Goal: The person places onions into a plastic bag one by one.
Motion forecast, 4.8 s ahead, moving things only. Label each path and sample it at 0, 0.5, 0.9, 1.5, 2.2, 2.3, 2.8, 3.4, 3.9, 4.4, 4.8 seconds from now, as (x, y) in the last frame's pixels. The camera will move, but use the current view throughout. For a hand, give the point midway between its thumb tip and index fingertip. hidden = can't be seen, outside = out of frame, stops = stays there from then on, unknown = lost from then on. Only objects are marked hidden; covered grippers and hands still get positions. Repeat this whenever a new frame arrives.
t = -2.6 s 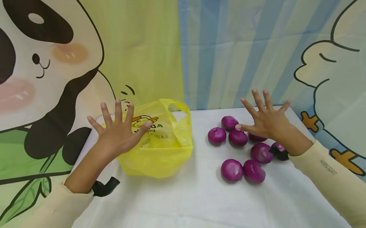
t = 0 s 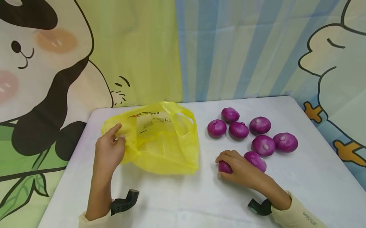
yellow plastic bag: (157, 138) (159, 142) (158, 145) (160, 150) (163, 161) (163, 161) (163, 154) (164, 146) (164, 145) (164, 143) (164, 142)
purple onion: (226, 166) (227, 160) (228, 151) (204, 148) (112, 180) (112, 176) (136, 150) (163, 136) (151, 145) stops
left hand: (118, 128) (124, 130) (123, 131) (125, 131) (129, 136) (129, 140) (128, 132) stops
right hand: (216, 170) (217, 159) (220, 145) (195, 137) (123, 137) (117, 141) (130, 134) (154, 126) (158, 123) (155, 125) (155, 126)

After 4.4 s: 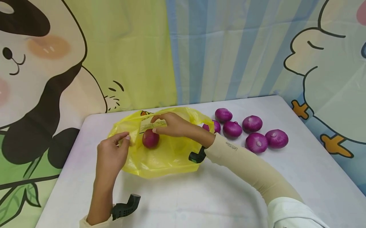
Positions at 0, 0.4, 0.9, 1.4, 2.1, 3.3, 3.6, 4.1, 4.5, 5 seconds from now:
purple onion: (242, 155) (242, 155) (242, 155) (242, 155) (242, 155) (240, 155) (240, 160) (239, 155) (237, 148) (232, 141)
right hand: (151, 127) (151, 128) (170, 136) (207, 138) (239, 145) (235, 156) (232, 162) (231, 157) (228, 150) (223, 142)

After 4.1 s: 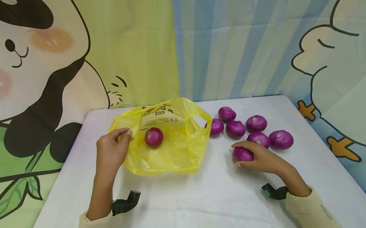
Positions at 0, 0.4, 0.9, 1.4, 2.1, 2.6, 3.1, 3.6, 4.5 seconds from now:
purple onion: (243, 155) (241, 149) (236, 141) (229, 134) (210, 122) (191, 117) (168, 122) (158, 123) (190, 142)
right hand: (234, 157) (231, 150) (227, 142) (219, 134) (200, 121) (180, 114) (155, 119) (146, 121) (155, 116)

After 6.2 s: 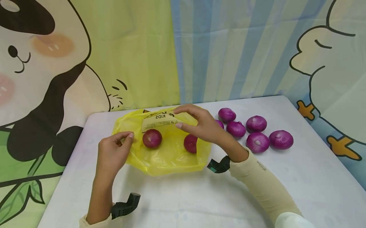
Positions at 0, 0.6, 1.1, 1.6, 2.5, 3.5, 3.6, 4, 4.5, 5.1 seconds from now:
purple onion: (218, 125) (218, 125) (218, 125) (218, 125) (216, 127) (213, 126) (214, 125) (212, 121) (212, 115) (216, 108)
right hand: (174, 120) (200, 104) (210, 107) (213, 110) (208, 119) (206, 125) (206, 123) (207, 119) (209, 112) (214, 103)

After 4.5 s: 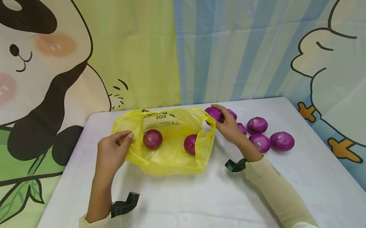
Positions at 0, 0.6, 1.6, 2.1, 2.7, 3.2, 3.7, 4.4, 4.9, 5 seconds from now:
purple onion: (213, 115) (218, 108) (210, 100) (201, 96) (181, 97) (162, 111) (155, 125) (168, 123) (174, 123) (174, 123)
right hand: (210, 113) (215, 103) (208, 93) (198, 91) (178, 94) (158, 109) (148, 126) (162, 123) (168, 124) (168, 124)

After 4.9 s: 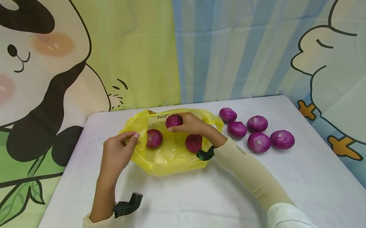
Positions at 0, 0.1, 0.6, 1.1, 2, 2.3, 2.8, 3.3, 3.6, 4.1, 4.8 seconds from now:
purple onion: (174, 122) (175, 123) (176, 129) (177, 134) stops
right hand: (168, 124) (168, 124) (171, 125) (172, 124) (167, 129) (170, 131) (182, 135) (201, 136) (209, 134) (223, 132) (240, 127)

